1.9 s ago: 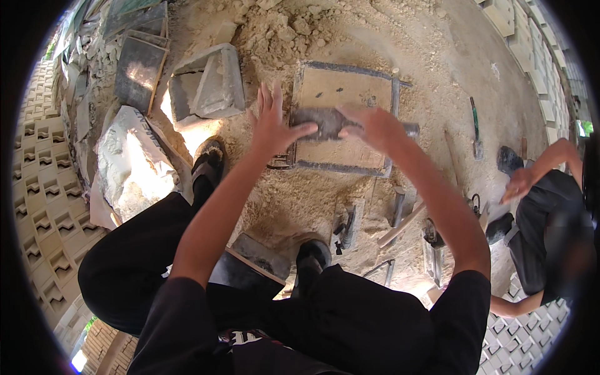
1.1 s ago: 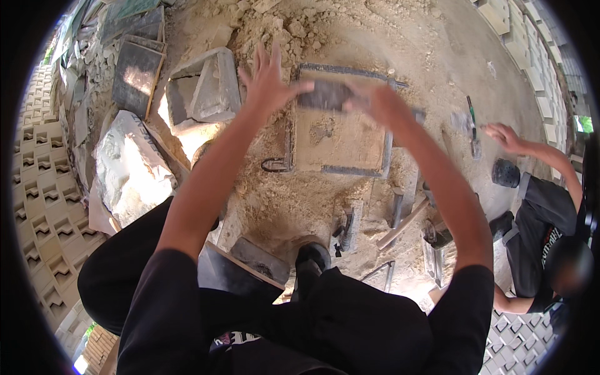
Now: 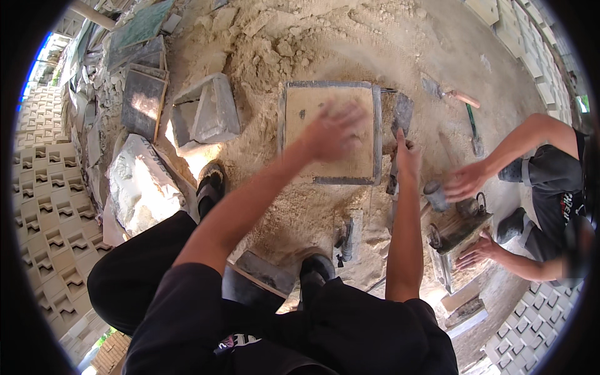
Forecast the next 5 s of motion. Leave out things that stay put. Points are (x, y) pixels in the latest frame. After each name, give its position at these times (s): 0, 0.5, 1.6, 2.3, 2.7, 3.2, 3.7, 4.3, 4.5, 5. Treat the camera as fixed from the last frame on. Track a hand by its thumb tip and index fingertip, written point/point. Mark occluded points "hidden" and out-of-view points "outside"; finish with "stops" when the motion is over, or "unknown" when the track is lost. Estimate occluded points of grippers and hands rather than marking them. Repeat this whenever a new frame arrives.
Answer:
long flat metal scraper: (400, 134) (405, 144) (423, 89) (366, 64) (340, 61) (347, 75) (332, 136) (347, 125) (340, 118) (302, 121)
left hand: (355, 140)/(363, 113) (277, 110)/(280, 111) (272, 119)/(285, 138) (277, 121)/(291, 140) (284, 120)/(292, 140) (279, 119)/(290, 132) (296, 123)/(291, 118) (318, 91)/(300, 65) (316, 105)/(304, 78) (281, 81)/(287, 63)
right hand: (399, 129)/(395, 146) (404, 145)/(396, 152) (422, 91)/(426, 91) (362, 62)/(371, 59) (329, 62)/(340, 64) (347, 74)/(353, 71) (338, 135)/(348, 120) (348, 126)/(360, 115) (338, 120)/(350, 106) (301, 131)/(306, 109)

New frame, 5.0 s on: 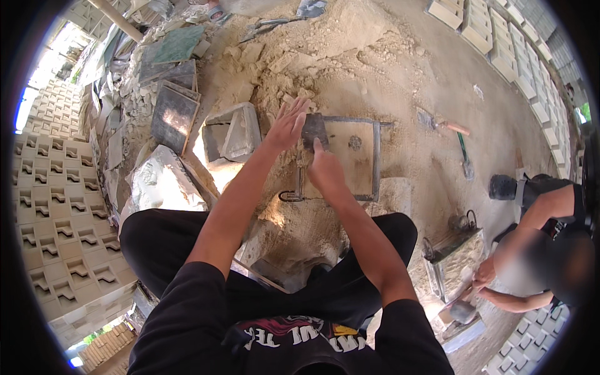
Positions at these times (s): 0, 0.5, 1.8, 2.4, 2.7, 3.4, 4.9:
long flat metal scraper: (317, 150) (312, 214) (325, 234) (343, 181) (336, 244) (354, 237) (438, 210)
left hand: (302, 117)/(306, 101) (305, 200)/(314, 177) (320, 224)/(327, 201) (336, 183)/(343, 157) (331, 250)/(342, 222) (350, 244)/(362, 213) (386, 206)/(387, 181)
right hand: (316, 158)/(320, 140) (309, 227)/(311, 202) (319, 241)/(329, 221) (336, 194)/(345, 168) (334, 257)/(346, 230) (349, 248)/(360, 225) (443, 215)/(438, 201)

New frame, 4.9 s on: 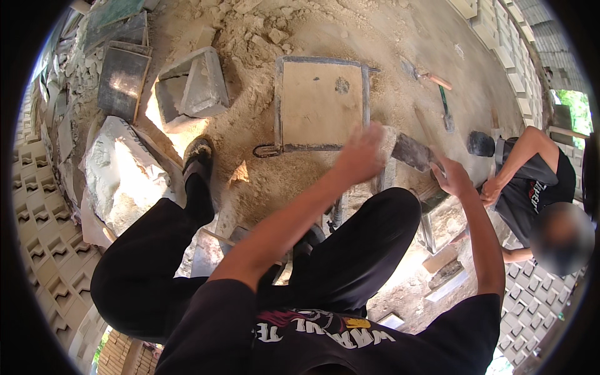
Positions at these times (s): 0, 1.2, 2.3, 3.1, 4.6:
long flat metal scraper: (429, 160) (360, 97) (318, 69) (395, 112) (398, 107)
left hand: (377, 155)/(377, 128) (264, 106)/(274, 109) (271, 106)/(275, 116) (268, 105)/(269, 108) (274, 98)/(270, 107)
right hand: (434, 166)/(429, 151) (346, 104)/(368, 108) (304, 70)/(337, 78) (391, 106)/(398, 116) (390, 122)/(369, 129)

